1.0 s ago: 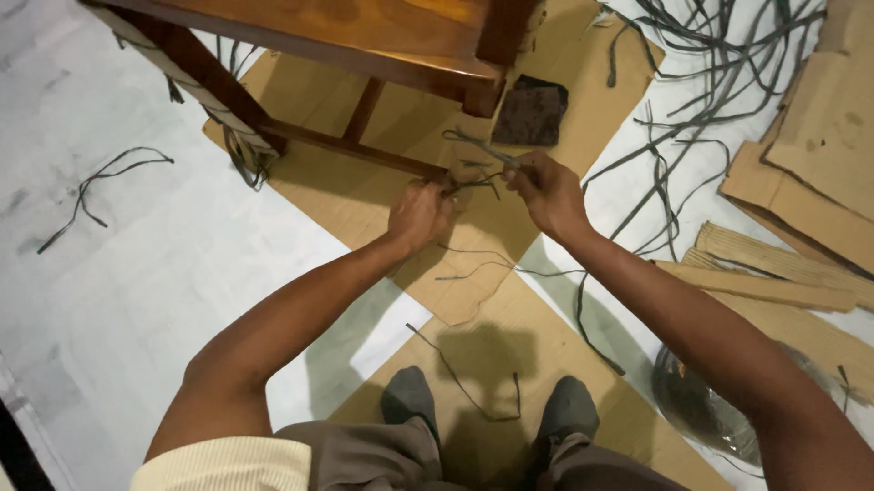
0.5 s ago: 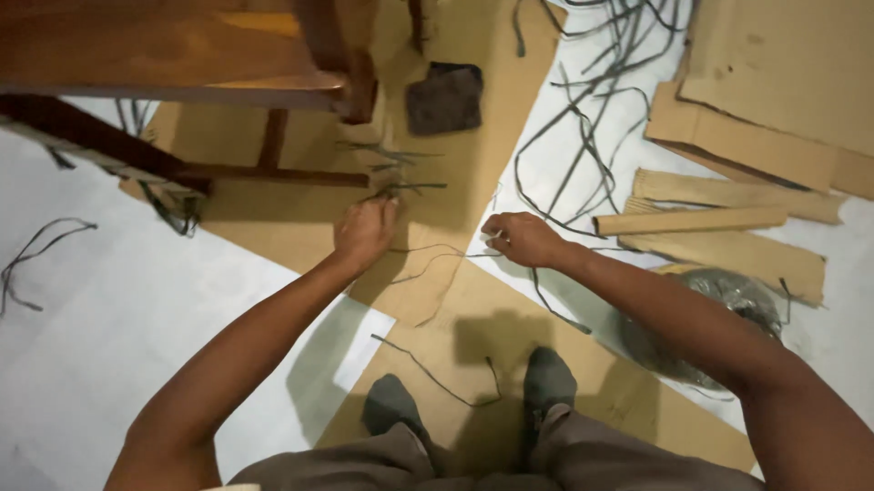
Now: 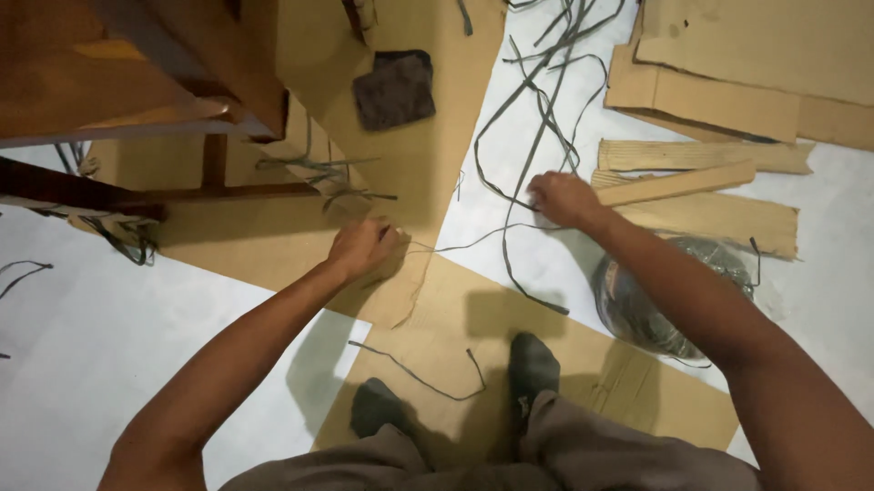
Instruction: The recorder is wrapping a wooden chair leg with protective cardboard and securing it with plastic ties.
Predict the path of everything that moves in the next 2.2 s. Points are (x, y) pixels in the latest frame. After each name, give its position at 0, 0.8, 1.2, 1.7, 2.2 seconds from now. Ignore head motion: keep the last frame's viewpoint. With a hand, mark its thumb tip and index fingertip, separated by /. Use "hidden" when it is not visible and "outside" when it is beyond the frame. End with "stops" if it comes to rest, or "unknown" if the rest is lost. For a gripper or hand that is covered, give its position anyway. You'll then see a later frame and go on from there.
short dark plastic tie: hidden hidden (451, 208) (397, 203) (382, 257)
left hand: (393, 232)/(381, 247) (410, 238)/(401, 246) (419, 230)/(443, 197) (407, 225)/(413, 240) (350, 265)/(354, 261)
right hand: (539, 199)/(532, 191) (547, 190)/(545, 181) (469, 218)/(464, 217) (410, 214)/(401, 215) (418, 252)/(425, 254)

